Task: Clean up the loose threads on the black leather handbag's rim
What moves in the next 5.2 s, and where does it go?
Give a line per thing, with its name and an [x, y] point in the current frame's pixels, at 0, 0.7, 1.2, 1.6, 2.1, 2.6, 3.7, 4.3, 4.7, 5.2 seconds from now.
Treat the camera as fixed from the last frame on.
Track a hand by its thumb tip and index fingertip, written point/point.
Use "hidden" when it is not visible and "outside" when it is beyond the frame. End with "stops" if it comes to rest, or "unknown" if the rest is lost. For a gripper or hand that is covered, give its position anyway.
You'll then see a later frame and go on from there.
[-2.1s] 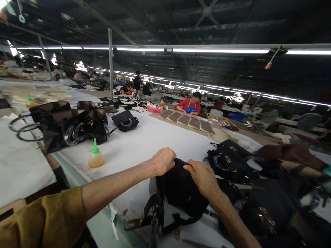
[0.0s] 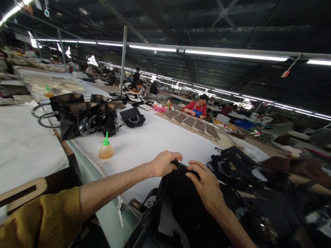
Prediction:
left hand: [175, 168]/[182, 164] [176, 167]/[178, 170] [176, 167]/[179, 168] [177, 166]/[180, 168] [177, 164]/[182, 163] [182, 170]/[183, 170] [181, 169]/[183, 171] [182, 171]/[182, 174] [180, 166]/[183, 169] [175, 186]/[172, 153]
right hand: [191, 173]/[187, 170] [186, 170]/[182, 172] [186, 168]/[184, 171] [186, 165]/[185, 169] [186, 166]/[187, 170] [191, 165]/[188, 170] [199, 177]/[198, 177] [199, 176]/[197, 176] [193, 172]/[194, 177] [181, 175]/[179, 168]

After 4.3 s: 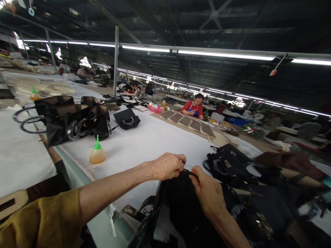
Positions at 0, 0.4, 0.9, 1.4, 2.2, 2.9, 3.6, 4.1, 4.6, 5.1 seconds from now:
black leather handbag: [177, 209] [175, 208] [170, 208] [175, 203] [176, 206] [172, 203] [170, 202] [172, 201] [176, 204] [176, 203]
left hand: [176, 172]/[176, 176] [175, 168]/[178, 170] [168, 189]/[165, 154] [149, 179]/[163, 179] [163, 185]/[169, 180] [159, 184]/[165, 178] [150, 179]/[154, 173] [149, 172]/[155, 173] [156, 175]/[165, 173] [169, 172]/[168, 172]
right hand: [194, 177]/[192, 177] [188, 173]/[189, 178] [176, 177]/[173, 170] [193, 181]/[196, 187] [183, 176]/[184, 178] [182, 172]/[183, 179] [182, 173]/[183, 180] [181, 172]/[184, 180] stops

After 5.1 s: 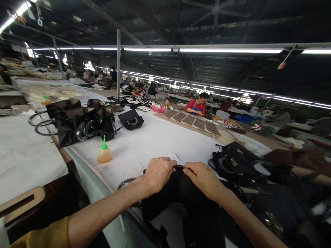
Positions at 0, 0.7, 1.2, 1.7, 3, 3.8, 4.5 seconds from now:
black leather handbag: [181, 200] [181, 201] [178, 196] [175, 196] stops
left hand: [174, 169]/[172, 170] [179, 166]/[180, 171] [159, 164]/[163, 162] [168, 166]/[167, 163] [177, 164]/[174, 164] [178, 161]/[176, 163] [178, 160]/[176, 163]
right hand: [186, 169]/[191, 177] [187, 167]/[190, 176] [182, 165]/[179, 159] [188, 171]/[190, 172] [205, 173]/[202, 166] [202, 168]/[197, 168] [206, 172]/[203, 177]

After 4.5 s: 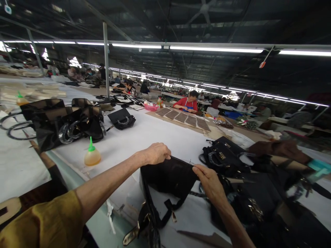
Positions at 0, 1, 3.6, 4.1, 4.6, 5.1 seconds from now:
black leather handbag: [164, 192] [159, 184] [156, 186] [160, 189] [162, 193] [162, 195]
left hand: [168, 157]/[166, 161] [149, 152]/[145, 154] [143, 168]/[149, 154] [153, 182]/[154, 159] [140, 183]/[147, 166] [163, 170]/[168, 148]
right hand: [195, 168]/[192, 172] [188, 167]/[186, 171] [179, 195]/[176, 201] [170, 211]/[180, 189] [191, 201]/[187, 181] [176, 199]/[182, 179]

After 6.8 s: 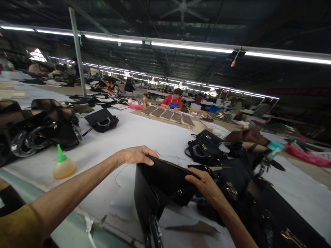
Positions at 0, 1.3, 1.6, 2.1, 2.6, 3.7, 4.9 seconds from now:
black leather handbag: [160, 192] [158, 192] [158, 192] [157, 193] [156, 191] [166, 204] [172, 207]
left hand: [153, 166]/[159, 164] [156, 163]/[159, 162] [155, 163]/[159, 161] [156, 162]/[159, 162] [150, 165]/[154, 161] [159, 166]/[165, 165] [166, 164]/[171, 165]
right hand: [187, 175]/[182, 175] [174, 167]/[179, 171] [175, 165]/[179, 172] [165, 160]/[169, 166] [159, 158]/[162, 165] [176, 168]/[178, 175] [178, 166]/[181, 173]

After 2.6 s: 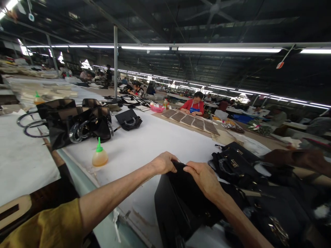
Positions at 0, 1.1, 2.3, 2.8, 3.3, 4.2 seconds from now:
black leather handbag: [182, 203] [194, 222] [202, 227] [202, 227] [201, 224] [186, 205]
left hand: [176, 173]/[180, 169] [187, 176]/[194, 177] [195, 176]/[200, 178] [195, 177]/[198, 181] [193, 174]/[197, 173] [174, 174]/[189, 167]
right hand: [186, 167]/[189, 176] [206, 183]/[208, 192] [208, 181]/[211, 190] [208, 180]/[213, 191] [207, 180]/[212, 190] [198, 173]/[206, 184]

